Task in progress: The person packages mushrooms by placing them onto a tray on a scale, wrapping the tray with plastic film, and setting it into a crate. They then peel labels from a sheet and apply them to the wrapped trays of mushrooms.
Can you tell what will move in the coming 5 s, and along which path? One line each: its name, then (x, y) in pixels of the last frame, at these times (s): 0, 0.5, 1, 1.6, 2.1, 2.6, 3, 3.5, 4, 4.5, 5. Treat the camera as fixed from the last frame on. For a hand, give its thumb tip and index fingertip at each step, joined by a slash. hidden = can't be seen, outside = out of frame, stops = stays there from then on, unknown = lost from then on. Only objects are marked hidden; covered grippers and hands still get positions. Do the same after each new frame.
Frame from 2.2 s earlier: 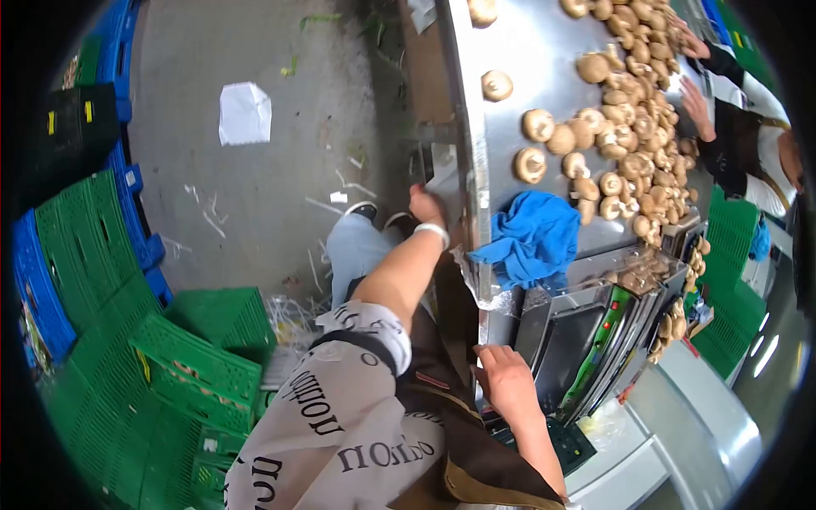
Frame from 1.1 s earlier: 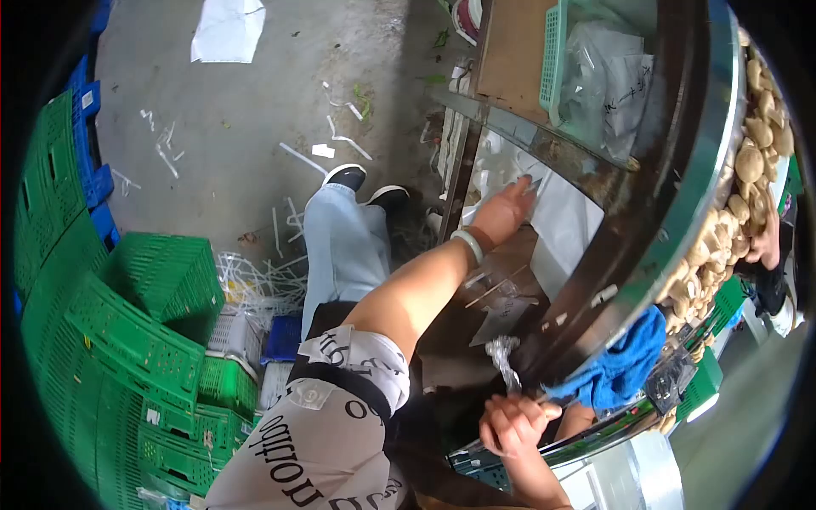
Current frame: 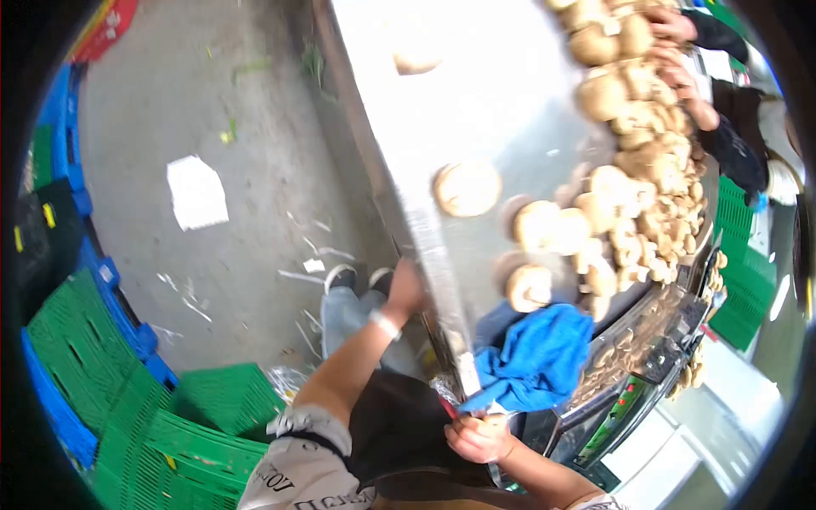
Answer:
pile of loose brown mushrooms: (631, 166) (631, 166) (631, 166) outside outside outside outside (640, 34) hidden hidden (665, 0)
left hand: (428, 274)/(429, 259) (219, 93)/(182, 39) unknown
right hand: (455, 439)/(448, 433) (463, 453)/(457, 450) outside unknown

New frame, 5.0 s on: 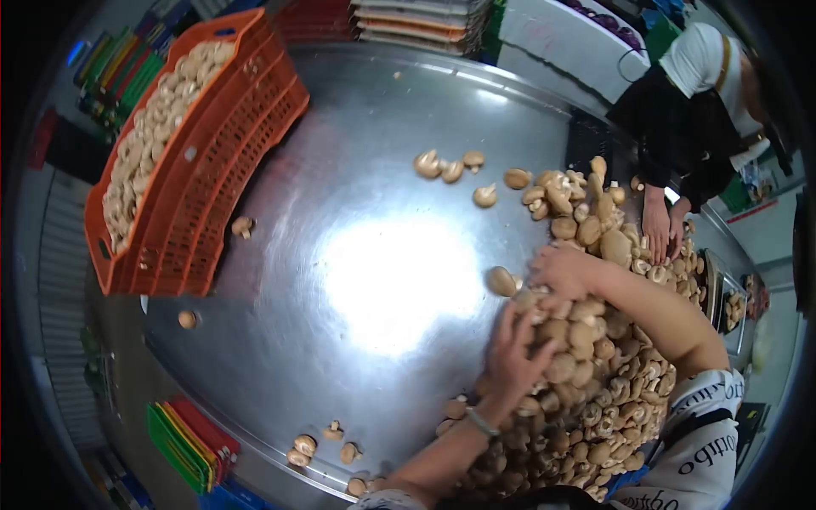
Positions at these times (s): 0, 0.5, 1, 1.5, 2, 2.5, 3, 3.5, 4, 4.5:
pile of loose brown mushrooms: (587, 344) (605, 338) (629, 321) (648, 322) (628, 381) (606, 421) (612, 402) (633, 361) (642, 381) (638, 393)
single brown mushroom: (242, 227) (242, 227) (276, 201) (594, 285) hidden hidden hidden hidden hidden hidden
left hand: (551, 343)/(530, 309) (499, 303)/(499, 269) (280, 201)/(275, 189) (597, 286)/(594, 265) (665, 357)/(668, 338) (301, 446)/(280, 420) (417, 507)/(422, 476) (601, 437)/(610, 395) (584, 438)/(580, 434) (558, 469)/(558, 466)
right hand: (546, 309)/(537, 285) (651, 310)/(649, 286) (454, 445)/(438, 433) (544, 390)/(541, 379) (660, 377)/(669, 360) outside (462, 503)/(460, 495) (602, 442)/(600, 432) (655, 457)/(663, 446) (601, 505)/(603, 498)

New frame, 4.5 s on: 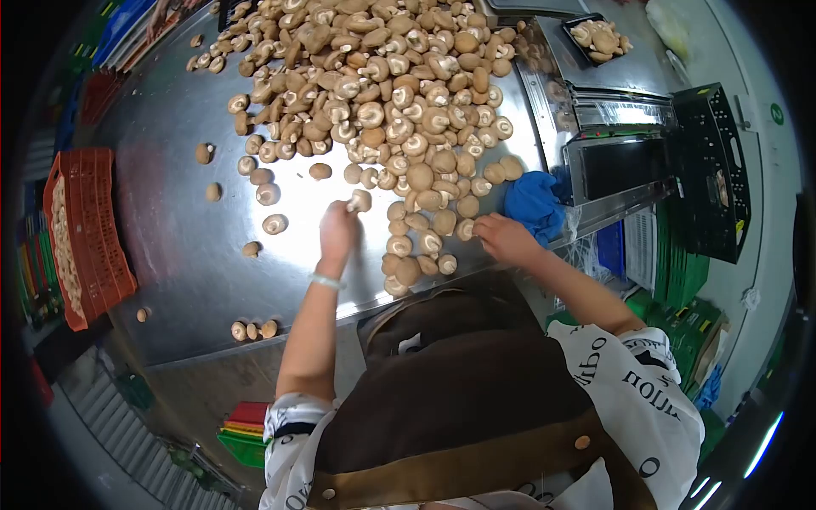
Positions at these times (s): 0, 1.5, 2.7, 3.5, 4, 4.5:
pile of loose brown mushrooms: (376, 96) (417, 76) hidden hidden hidden (382, 50)
blue cloth: (534, 204) (548, 208) hidden hidden hidden (560, 224)
sheet of green labels: hidden hidden (718, 359) (720, 363) (745, 346) (747, 333)
left hand: (351, 216)/(351, 214) (500, 195)/(506, 167) (639, 237)/(636, 228) (690, 279)/(692, 270) (730, 317)/(736, 314) (751, 328)/(756, 327)
right hand: (486, 243)/(477, 232) (544, 216)/(548, 207) (649, 311)/(648, 311) (724, 344)/(726, 344) (746, 349)/(743, 348) (746, 332)/(744, 332)

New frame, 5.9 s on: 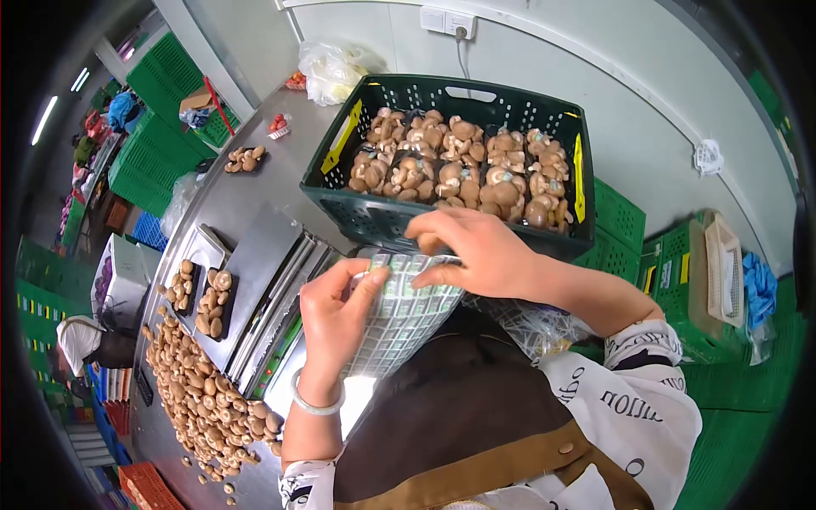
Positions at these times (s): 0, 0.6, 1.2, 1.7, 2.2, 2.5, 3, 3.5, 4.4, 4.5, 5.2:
sheet of green labels: (398, 312) (414, 281) (375, 282) (363, 315) (352, 306) (307, 296) (267, 149) (308, 164) stops
black tray of mushrooms: (214, 302) (214, 302) (214, 302) (214, 302) (214, 302) (214, 302) (214, 302) (214, 302) (229, 292) (233, 290) (242, 294)
left hand: (381, 273)/(374, 271) (377, 213)/(385, 210) (304, 211)/(309, 224) (277, 272)/(282, 279) (253, 276)/(261, 285) (224, 270)/(218, 263) (266, 398)/(257, 397) (196, 347)/(185, 345) (203, 310)/(206, 300) (200, 311)/(207, 299) (220, 292)/(219, 288)
right hand: (419, 280)/(419, 237) (423, 210)/(424, 198) (468, 123)/(471, 122) (427, 117)/(420, 116) (377, 117)/(375, 106) (333, 199)/(316, 193) (297, 132)/(294, 130) (238, 210)/(233, 193) (222, 316)/(202, 299) (225, 323)/(206, 311) (230, 278)/(225, 273)

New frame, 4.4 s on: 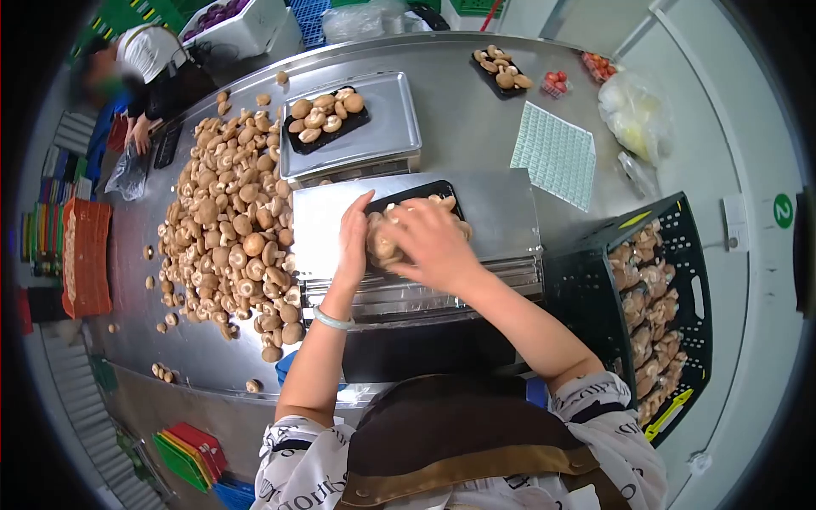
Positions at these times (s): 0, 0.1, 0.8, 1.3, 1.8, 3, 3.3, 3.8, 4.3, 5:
black tray of mushrooms: (416, 227) (418, 224) (416, 231) (420, 232) (419, 233) (426, 286) (438, 365) (434, 352) (472, 380) (505, 472)
clear plastic wrapping film: (414, 296) (414, 296) (414, 296) (414, 296) (426, 297) (426, 277) (433, 344) (432, 344) (466, 372) hidden
left hand: (363, 216)/(371, 197) (357, 212)/(371, 195) (406, 217)/(404, 205) (346, 212)/(357, 198) (356, 298)/(348, 304) (373, 262)/(371, 273) (382, 332)/(382, 352) (378, 345)/(371, 343) (396, 348)/(399, 338) (521, 463)/(540, 431)
right hand: (394, 262)/(390, 221) (384, 265)/(374, 232) (434, 216)/(428, 198) (461, 210)/(457, 186) (491, 285)/(501, 287) (470, 252)/(473, 256) (483, 318)/(484, 326) (484, 334)/(491, 327) (547, 376)/(548, 373) (518, 456)/(500, 437)

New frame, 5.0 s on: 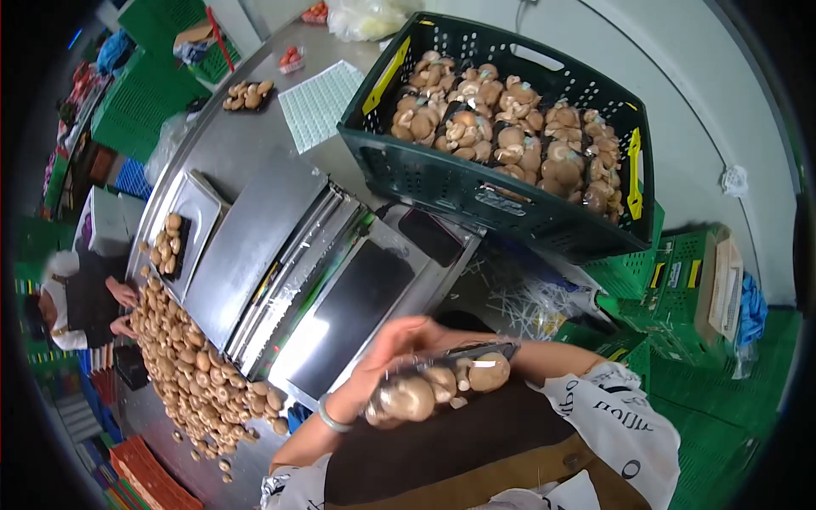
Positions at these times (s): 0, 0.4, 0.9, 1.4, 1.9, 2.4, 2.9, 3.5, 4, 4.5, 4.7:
black tray of mushrooms: (437, 382) (406, 259) (431, 75) hidden hidden hidden hidden hidden hidden hidden hidden
black tray of mushrooms: (168, 245) (168, 245) (168, 245) (168, 245) (168, 245) (168, 245) (169, 243) (218, 248) (239, 254) stops
clear plastic wrapping film: hidden hidden hidden (285, 301) (285, 301) (285, 301) (285, 301) (285, 301) (285, 301) (274, 292) (210, 269)
left hand: (417, 365)/(421, 316) (392, 312)/(389, 297) (353, 257)/(352, 255) (286, 312)/(288, 307) (257, 443)/(254, 440) (172, 317)/(173, 312) (150, 262)/(161, 269) (200, 279)/(201, 277) (220, 324)/(218, 320) (227, 346)/(234, 356) (149, 324)/(158, 329)
right hand: (420, 359)/(395, 352) (432, 242)/(412, 183) (441, 57)/(456, 61) (402, 74)/(403, 52) (355, 145)/(374, 122) (249, 186)/(244, 163) (162, 214)/(169, 206) (222, 218)/(226, 202) (278, 214)/(277, 194) (306, 223)/(316, 229) (245, 160)/(250, 173)

